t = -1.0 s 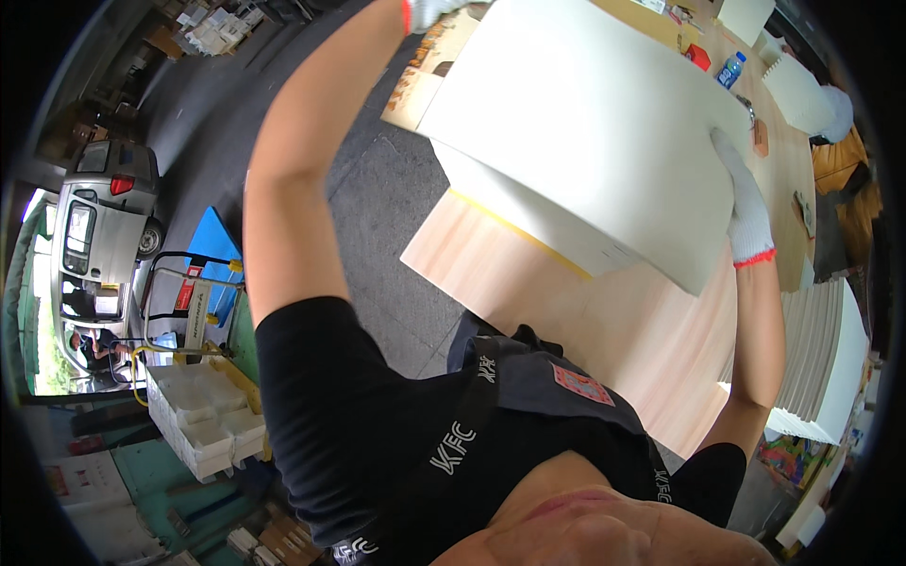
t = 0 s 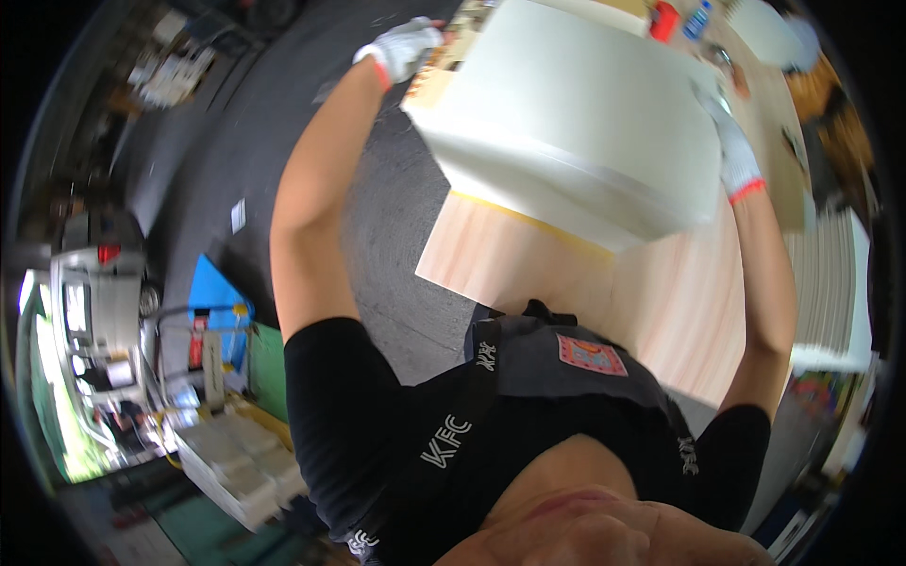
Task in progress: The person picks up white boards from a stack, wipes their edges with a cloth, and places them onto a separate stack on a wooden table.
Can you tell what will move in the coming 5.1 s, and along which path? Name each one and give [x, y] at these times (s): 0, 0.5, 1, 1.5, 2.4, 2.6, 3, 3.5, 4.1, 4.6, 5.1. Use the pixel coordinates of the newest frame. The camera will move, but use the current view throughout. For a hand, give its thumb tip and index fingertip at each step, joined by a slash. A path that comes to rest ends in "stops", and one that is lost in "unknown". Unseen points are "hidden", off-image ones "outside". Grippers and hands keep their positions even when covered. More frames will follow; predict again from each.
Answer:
bundle of white boards with printed edge: [571, 113] [566, 109] [578, 112] [586, 101] [582, 91] [584, 91] [589, 103] [589, 106] [605, 101] [645, 100] [645, 100]
left hand: [450, 34]/[443, 26] [409, 30]/[415, 24] [418, 92]/[413, 65] [389, 117]/[397, 84] [404, 115]/[385, 89] [402, 115]/[385, 90] [401, 120]/[400, 90] [378, 108]/[385, 92] [375, 103]/[391, 91] [347, 126]/[366, 122] [773, 264]/[757, 244]
right hand: [696, 93]/[682, 88] [685, 94]/[680, 103] [716, 147]/[719, 146] [677, 222]/[700, 204] [680, 213]/[703, 189] [678, 214]/[702, 189] [677, 220]/[705, 207] [673, 217]/[700, 207] [668, 214]/[692, 217] [745, 251]/[746, 211] unknown

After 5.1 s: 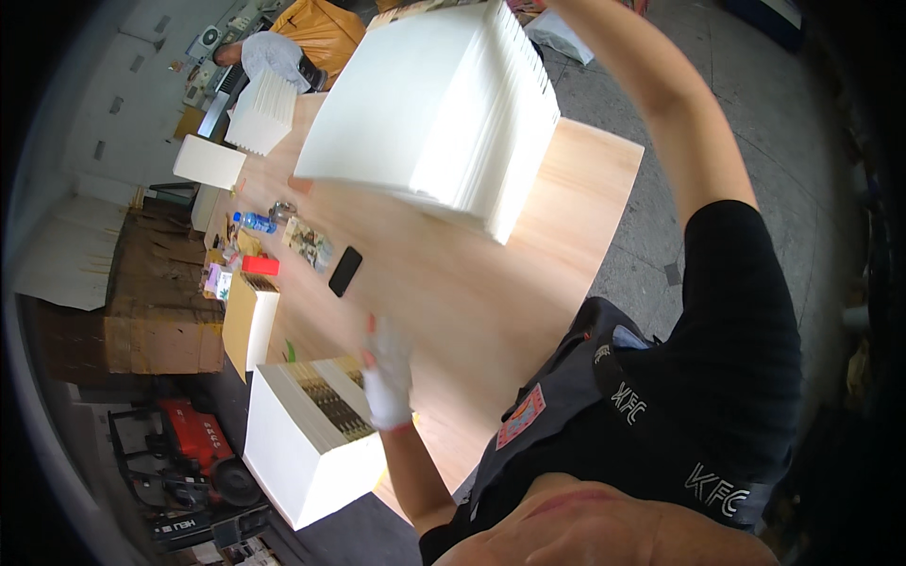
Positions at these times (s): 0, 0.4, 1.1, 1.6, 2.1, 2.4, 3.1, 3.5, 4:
bundle of white boards with printed edge: [396, 102] [409, 101] [418, 126] [472, 210] [500, 300] [527, 320] [531, 317] [525, 318] [545, 300]
left hand: [366, 342]/[378, 309] [336, 156]/[368, 144] [318, 178]/[338, 175] [360, 326]/[384, 309] [459, 407]/[445, 395] [494, 421]/[478, 406] [501, 408]/[470, 386] [505, 404]/[470, 382] [519, 388]/[476, 369]
right hand: outside [471, 4]/[462, 1] [498, 16]/[507, 38] [549, 105]/[533, 103] [589, 234]/[542, 172] [599, 238]/[548, 200] [565, 195]/[534, 178] [597, 234]/[546, 214] [589, 225]/[557, 223]

